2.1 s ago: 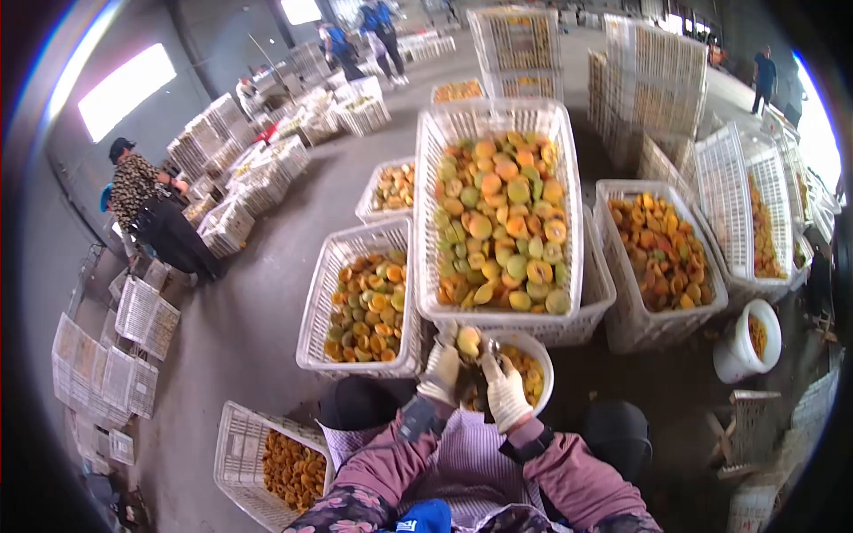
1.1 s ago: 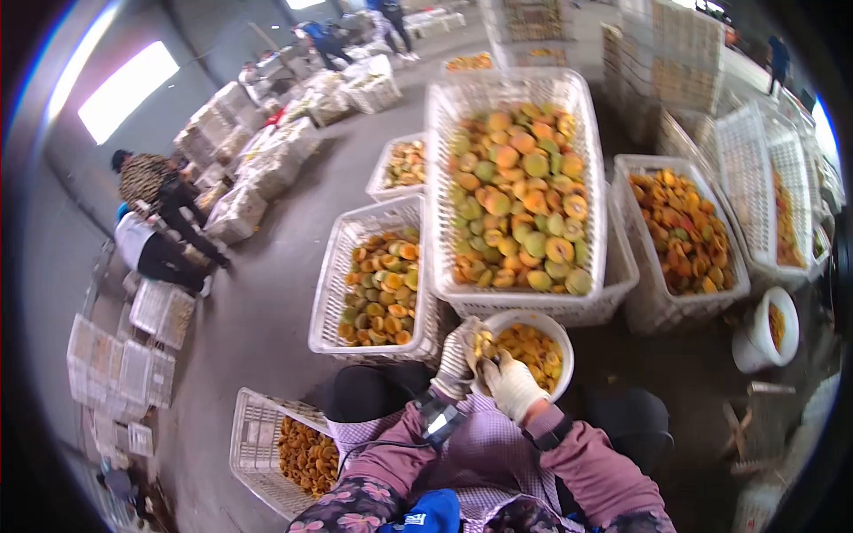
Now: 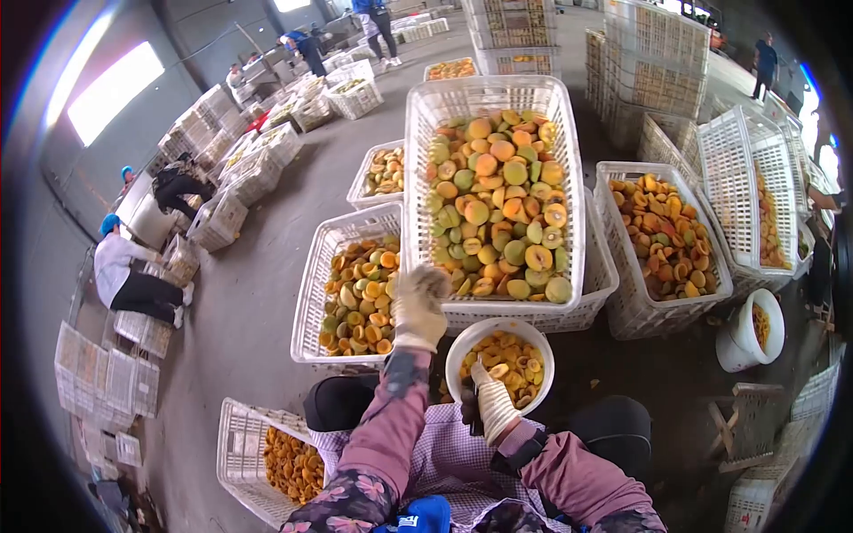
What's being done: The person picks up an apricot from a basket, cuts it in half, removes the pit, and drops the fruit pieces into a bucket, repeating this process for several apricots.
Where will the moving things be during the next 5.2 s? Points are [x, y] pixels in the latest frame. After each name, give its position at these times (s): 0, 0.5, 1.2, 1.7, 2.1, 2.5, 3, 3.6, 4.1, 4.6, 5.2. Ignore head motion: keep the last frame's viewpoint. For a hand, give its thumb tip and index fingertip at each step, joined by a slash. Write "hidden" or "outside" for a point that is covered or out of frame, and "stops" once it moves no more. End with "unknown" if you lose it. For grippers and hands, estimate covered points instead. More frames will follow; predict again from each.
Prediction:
yellow apricot half: hidden hidden [459, 348] [459, 354] [460, 359] [458, 365] [456, 391] hidden hidden hidden hidden
left hand: [407, 272]/[427, 265] [461, 275]/[446, 269] [442, 326]/[466, 335] [442, 335]/[454, 339] [446, 336]/[466, 347] [448, 343]/[462, 344] [466, 366]/[477, 380] [513, 289]/[509, 274] [494, 289]/[491, 270] [459, 349]/[472, 337] [460, 345]/[467, 332]
right hand: [476, 363]/[465, 382] [484, 353]/[474, 370] [463, 367]/[473, 355] [461, 371]/[458, 371] [460, 376]/[460, 373] [458, 387]/[457, 386] [447, 399]/[448, 412] [500, 346]/[489, 346] [517, 341]/[507, 355] [474, 355]/[472, 346] [467, 363]/[480, 345]

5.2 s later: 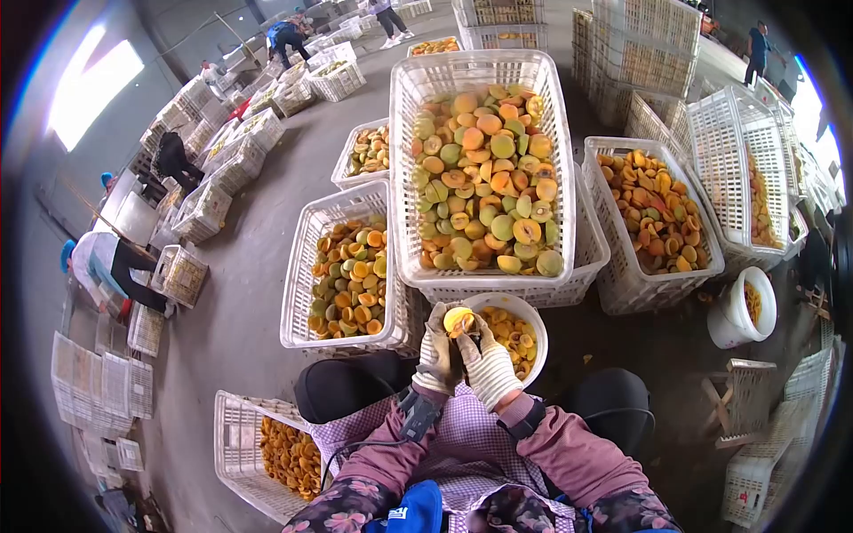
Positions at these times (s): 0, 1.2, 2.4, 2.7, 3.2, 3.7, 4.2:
small metal pitting knife: [468, 328] [434, 355] [505, 318] [478, 322] [469, 339] [462, 352] [444, 369]
orange apricot half: [458, 320] [413, 293] hidden hidden hidden hidden hidden
yellow apricot half: hidden hidden [464, 275] [467, 317] [459, 327] [455, 335] [369, 271]
left hand: [452, 320]/[459, 307] [391, 285]/[415, 277] [460, 272]/[463, 260] [448, 303]/[477, 304] [449, 306]/[468, 313] [448, 304]/[464, 323] [368, 261]/[390, 265]
right hand: [461, 339]/[473, 320] [453, 355]/[453, 379] [497, 319]/[486, 327] [471, 333]/[479, 313] [463, 346]/[469, 336] [454, 358]/[455, 354] [449, 368]/[445, 389]

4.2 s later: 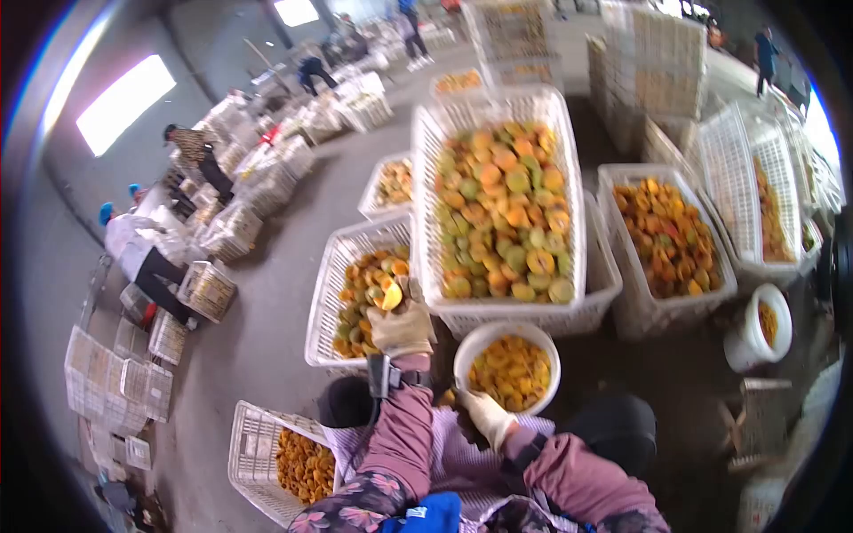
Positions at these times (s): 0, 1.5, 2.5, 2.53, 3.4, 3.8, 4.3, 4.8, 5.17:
small metal pitting knife: [456, 388] [480, 360] [485, 363] [485, 363] [479, 360] stops
orange apricot half: hidden [479, 346] [481, 352] [481, 352] [472, 346] [469, 346] [458, 342] [471, 350] [466, 356]
left hand: [391, 287]/[410, 292] [462, 340]/[474, 333] [467, 345]/[475, 333] [468, 345]/[475, 333] [449, 338]/[471, 332] [447, 333]/[467, 331] [452, 340]/[457, 326] [455, 336]/[470, 336] [453, 344]/[461, 338]
right hand: [461, 387]/[456, 406] [476, 362]/[470, 361] [477, 366]/[474, 364] [477, 366]/[473, 364] [470, 366]/[468, 363] [469, 366]/[467, 363] [463, 372]/[469, 369] [471, 365]/[481, 360] [468, 375]/[467, 371]

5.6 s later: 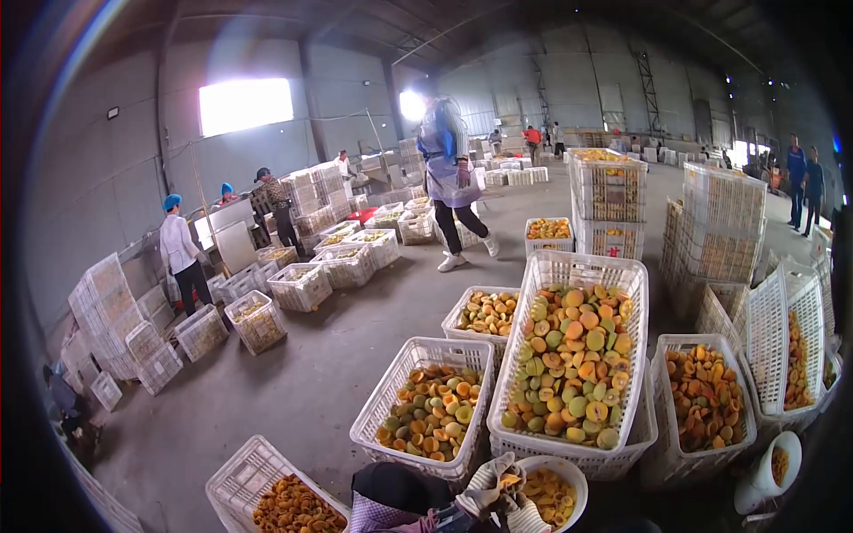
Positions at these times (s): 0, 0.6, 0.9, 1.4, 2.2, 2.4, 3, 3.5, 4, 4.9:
small metal pitting knife: hidden hidden hidden hidden [568, 468] [597, 435] hidden hidden [580, 407] [541, 431]
orange apricot half: [509, 481] [501, 484] [501, 481] [449, 413] hidden hidden hidden hidden hidden hidden
left hand: [508, 456]/[520, 468] [501, 460]/[508, 460] [499, 459]/[506, 462] [444, 412]/[456, 406] [511, 519]/[509, 515] [535, 452]/[538, 443] [534, 412]/[535, 395] [561, 421]/[562, 422] [537, 416]/[541, 408] [521, 398]/[533, 411]
right hand: [495, 506]/[498, 489] [488, 504]/[482, 502] [487, 503]/[480, 498] [508, 479]/[497, 493] [564, 466]/[554, 477] [589, 437]/[582, 448] [590, 433]/[579, 442] [568, 430]/[561, 434] [561, 409]/[559, 419] [537, 435]/[542, 436]

